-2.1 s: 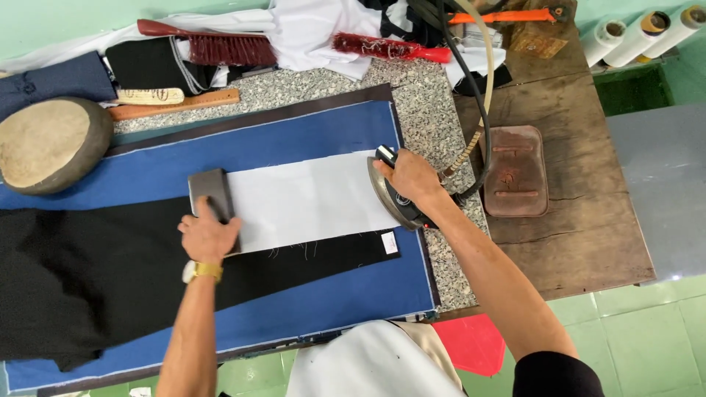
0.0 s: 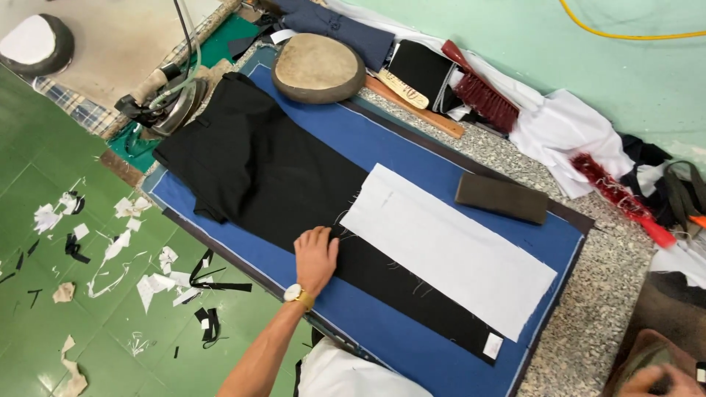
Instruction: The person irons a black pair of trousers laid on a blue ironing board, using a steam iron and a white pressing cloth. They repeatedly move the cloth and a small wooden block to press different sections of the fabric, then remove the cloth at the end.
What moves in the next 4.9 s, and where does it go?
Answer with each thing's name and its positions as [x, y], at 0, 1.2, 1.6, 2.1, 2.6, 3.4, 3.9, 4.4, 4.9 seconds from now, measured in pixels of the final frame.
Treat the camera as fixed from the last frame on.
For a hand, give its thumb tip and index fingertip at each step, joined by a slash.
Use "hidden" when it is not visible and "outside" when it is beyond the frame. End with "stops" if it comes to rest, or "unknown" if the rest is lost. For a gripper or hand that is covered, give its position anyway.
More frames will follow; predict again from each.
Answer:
steam iron with black handle: [662, 373] outside stops
white pressing cloth: [447, 249] [447, 249] [436, 246] [356, 264] [270, 260] [275, 254] [295, 242] [330, 229] [330, 229]
left hand: [337, 239]/[331, 229] [323, 196]/[316, 190] [361, 218]/[349, 221] [266, 255]/[253, 249] [187, 241]/[182, 239] [207, 211]/[192, 221] [224, 199]/[210, 209] [301, 137]/[303, 125] [296, 133]/[296, 129]
right hand: [639, 361]/[650, 361] [491, 350]/[508, 353] [488, 347]/[494, 360] [488, 346]/[490, 357] [488, 356]/[491, 367] [352, 250]/[363, 238] [382, 240]/[384, 237] [322, 187]/[324, 169] [282, 181]/[294, 158]

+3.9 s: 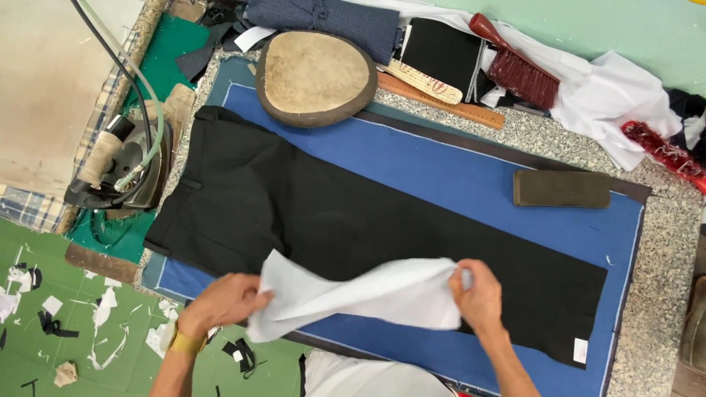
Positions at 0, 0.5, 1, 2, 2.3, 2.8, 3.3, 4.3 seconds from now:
white pressing cloth: [355, 296] [390, 269] [390, 269] [389, 274] [390, 278] [382, 285] [369, 210] [382, 209]
left hand: [273, 289]/[257, 303] [317, 166]/[314, 149] [309, 164]/[307, 158] [317, 270]/[314, 247] [319, 267]/[318, 252] [309, 255]/[310, 253] [288, 162]/[291, 161] [410, 266]/[406, 247]
right hand: [458, 273]/[459, 268] [376, 232]/[373, 212] [321, 234]/[324, 200] [445, 240]/[438, 223] [452, 250]/[454, 243] [473, 270]/[472, 265] [453, 213]/[456, 200] outside

